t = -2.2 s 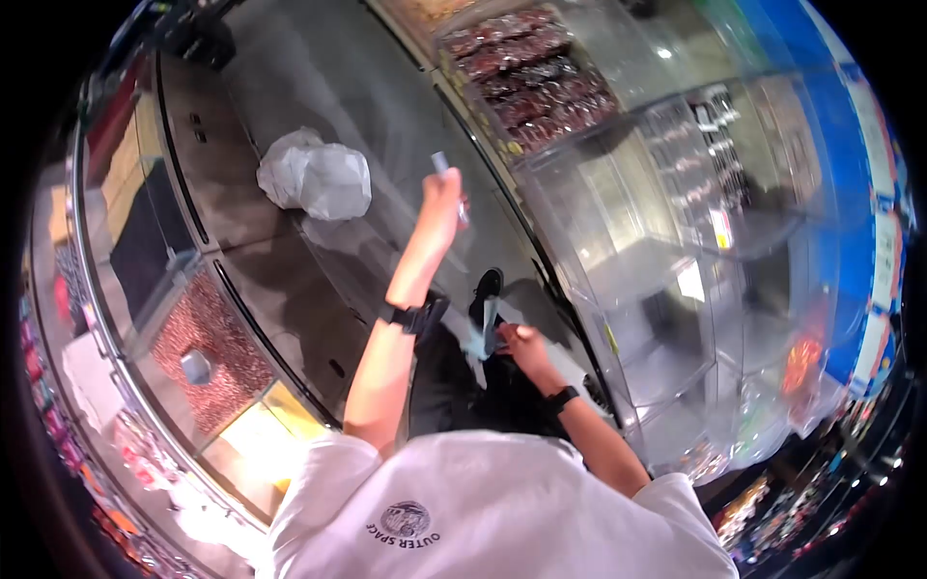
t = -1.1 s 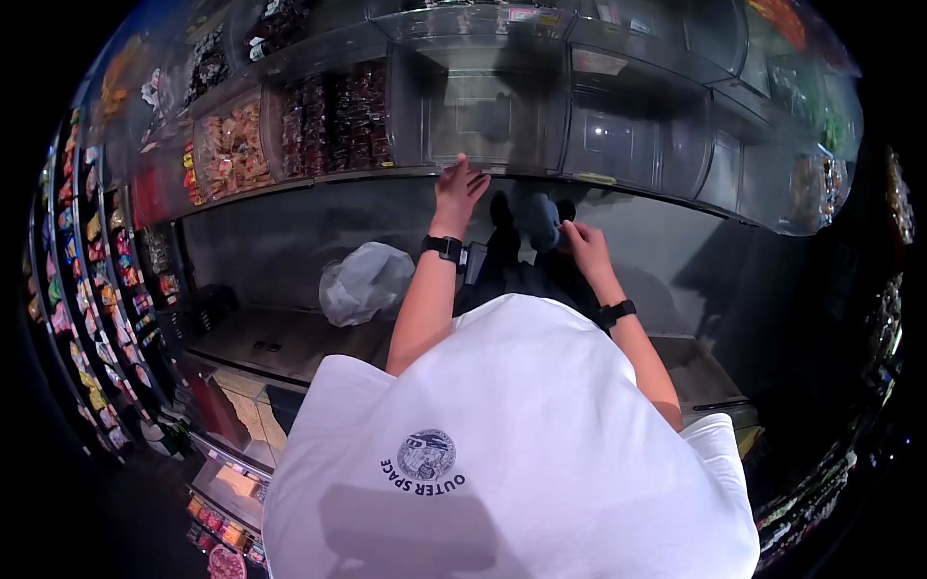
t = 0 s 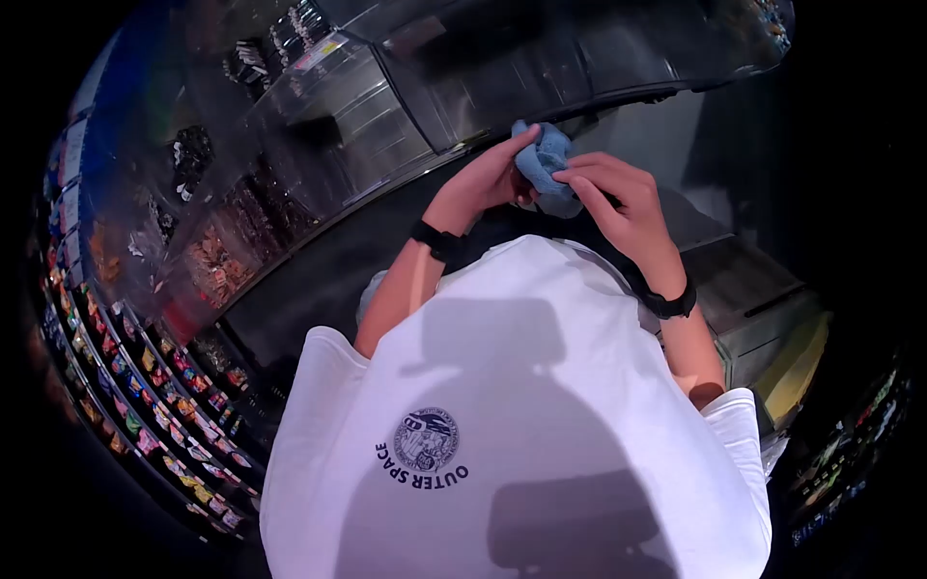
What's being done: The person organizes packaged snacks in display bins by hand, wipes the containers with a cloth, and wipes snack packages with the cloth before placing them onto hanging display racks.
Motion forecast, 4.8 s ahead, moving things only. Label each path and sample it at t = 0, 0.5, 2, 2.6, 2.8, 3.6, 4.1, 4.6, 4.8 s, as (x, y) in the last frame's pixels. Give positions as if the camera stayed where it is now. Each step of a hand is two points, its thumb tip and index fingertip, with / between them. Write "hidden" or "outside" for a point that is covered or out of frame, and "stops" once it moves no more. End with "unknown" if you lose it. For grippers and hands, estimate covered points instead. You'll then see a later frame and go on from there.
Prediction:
blue cleaning cloth: (546, 164) (745, 107) hidden hidden hidden hidden hidden hidden hidden
left hand: (532, 131)/(550, 160) (725, 84)/(721, 82) unknown
right hand: (573, 183)/(566, 175) (766, 141)/(771, 124) unknown

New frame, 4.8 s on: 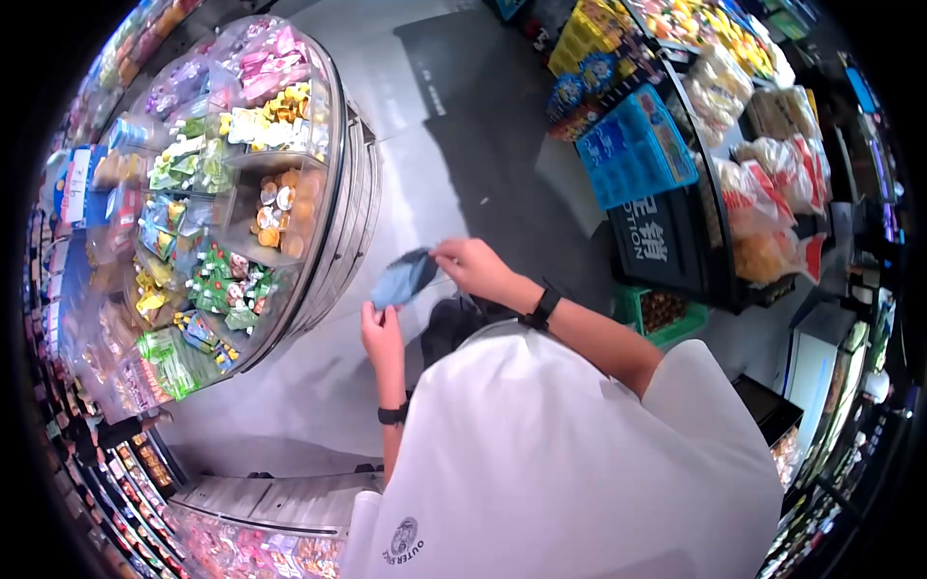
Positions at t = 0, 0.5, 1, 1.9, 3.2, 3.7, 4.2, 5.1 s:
blue cleaning cloth: (403, 279) (321, 100) (297, 34) outside outside hidden hidden hidden
left hand: (387, 306)/(382, 305) (312, 122)/(294, 112) (301, 40)/(285, 27) outside outside unknown
right hand: (439, 259)/(434, 255) (348, 84)/(348, 89) (310, 35)/(311, 37) outside/(272, 1) outside unknown

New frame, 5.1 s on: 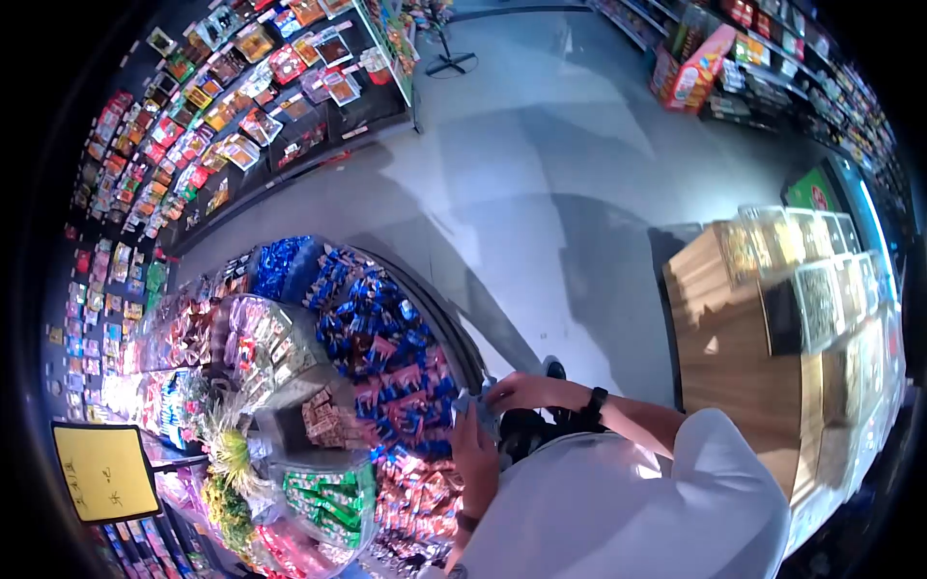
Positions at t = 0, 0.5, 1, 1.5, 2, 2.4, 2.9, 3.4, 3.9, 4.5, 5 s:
blue cleaning cloth: (475, 410) (483, 232) (435, 68) (367, 49) (291, 81) (249, 93) (206, 121) (188, 124) (185, 130) (195, 118) (180, 123)
left hand: (477, 431)/(469, 405) (467, 252)/(465, 240) (407, 82)/(404, 80) (349, 54)/(348, 54) (282, 71)/(284, 71) (238, 89)/(238, 90) (210, 108)/(210, 110) (179, 132)/(182, 132) (176, 118)/(174, 122) (189, 121)/(192, 119) (168, 130)/(172, 131)
right hand: (496, 408)/(485, 402) (518, 237)/(504, 235) (458, 57)/(454, 59) (387, 41)/(383, 43) (295, 89)/(287, 93) (252, 103)/(254, 109) (215, 128)/(215, 131) (182, 129)/(184, 128) (182, 130)/(186, 130) (197, 111)/(195, 115) (179, 122)/(184, 114)

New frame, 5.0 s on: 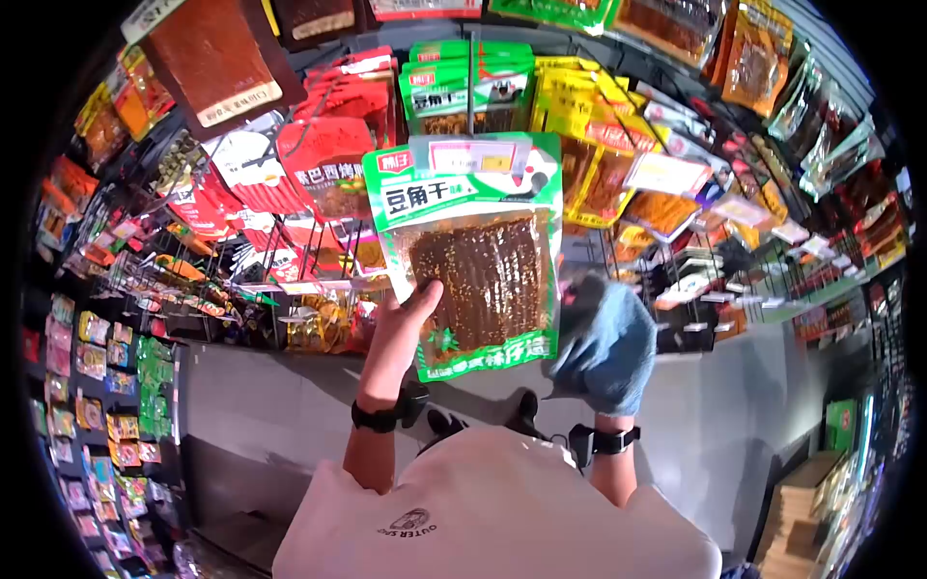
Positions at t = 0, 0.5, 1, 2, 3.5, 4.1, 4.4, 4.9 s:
blue cleaning cloth: (601, 345) (480, 341) (505, 334) (549, 407) (537, 311) (501, 281) (505, 274) (493, 252)
green snack packet: (471, 258) (432, 260) (437, 275) (496, 314) (519, 267) (457, 224) (470, 219) (458, 210)
left hand: (434, 282)/(426, 272) (435, 347)/(431, 325) (466, 373)/(463, 346) (467, 326)/(484, 315) (442, 209)/(448, 174) (398, 168)/(420, 132) (398, 172)/(419, 140) (401, 185)/(431, 151)
right hand: (594, 332)/(620, 297) (450, 361)/(456, 324) (465, 383)/(475, 331) (527, 360)/(493, 348) (548, 282)/(548, 263) (501, 264)/(494, 244) (513, 248)/(508, 229) (502, 226)/(496, 211)

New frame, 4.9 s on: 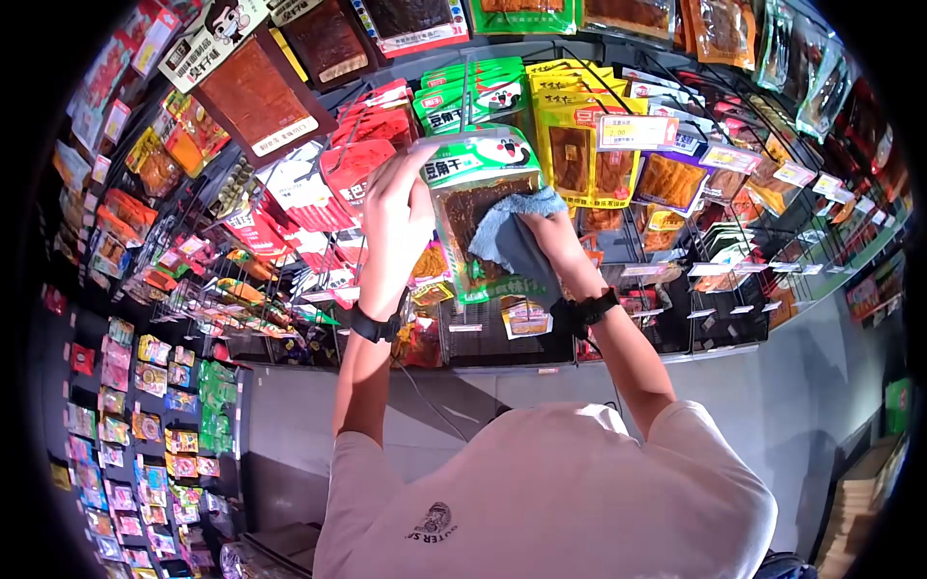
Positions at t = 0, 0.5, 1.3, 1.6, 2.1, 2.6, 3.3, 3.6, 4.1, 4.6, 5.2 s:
blue cleaning cloth: (514, 237) (537, 223) (748, 349) (749, 355) (757, 357) (758, 346) (712, 363) (714, 364) (707, 348) (709, 323) (725, 341)
green snack packet: (487, 210) (501, 164) (483, 160) stops
yellow twin-pack snack packet: (588, 152) (588, 152) (601, 156) (612, 167) (635, 202) (661, 240) (691, 298) (708, 298) (690, 279) (696, 283) (716, 291)
left hand: (415, 177)/(432, 148) (480, 250)/(497, 228) (583, 167)/(560, 156) (609, 182)/(600, 173) (621, 214)/(605, 189) (649, 277)/(625, 239) (694, 321)/(684, 320) (687, 325)/(681, 326) (691, 326)/(685, 314) (685, 342)/(691, 315) (678, 307)/(675, 270)
right hand: (518, 213)/(512, 201) (546, 213)/(539, 204) (782, 357)/(764, 322) (785, 361)/(755, 328) (792, 359)/(765, 325) (799, 343)/(762, 303) (699, 350)/(687, 332) (702, 341)/(697, 326) (699, 320)/(699, 287) (682, 330)/(684, 306) (725, 315)/(718, 306)

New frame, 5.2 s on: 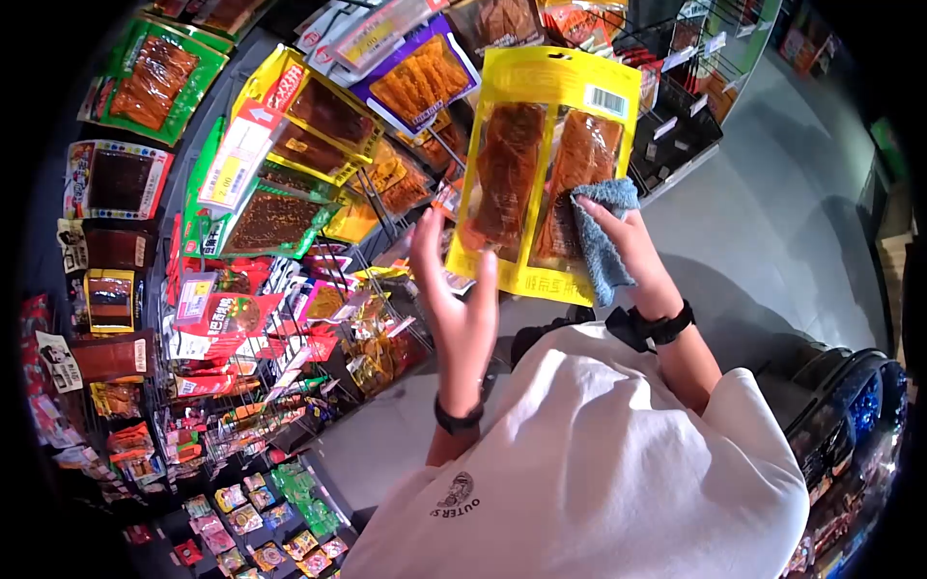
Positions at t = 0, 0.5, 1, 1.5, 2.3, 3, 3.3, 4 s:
blue cleaning cloth: (604, 232) (630, 219) (528, 263) (497, 219) (453, 161) (429, 123) (404, 125) (402, 118)
yellow twin-pack snack packet: (545, 177) (520, 200) (461, 170) (481, 195) (389, 184) (374, 169) (361, 177) (364, 172)
left hand: (480, 252)/(440, 213) (510, 264)/(509, 237) (512, 276)/(499, 246) (569, 283)/(521, 217) (251, 254)/(211, 226) (193, 224)/(174, 201) (256, 214)/(220, 202) (293, 175)/(248, 150)
right hand: (578, 199)/(568, 188) (625, 185)/(611, 175) (521, 317)/(495, 267) (542, 225)/(519, 204) (411, 187)/(407, 168) (386, 145)/(388, 129) (371, 151)/(373, 132) (371, 151)/(378, 130)

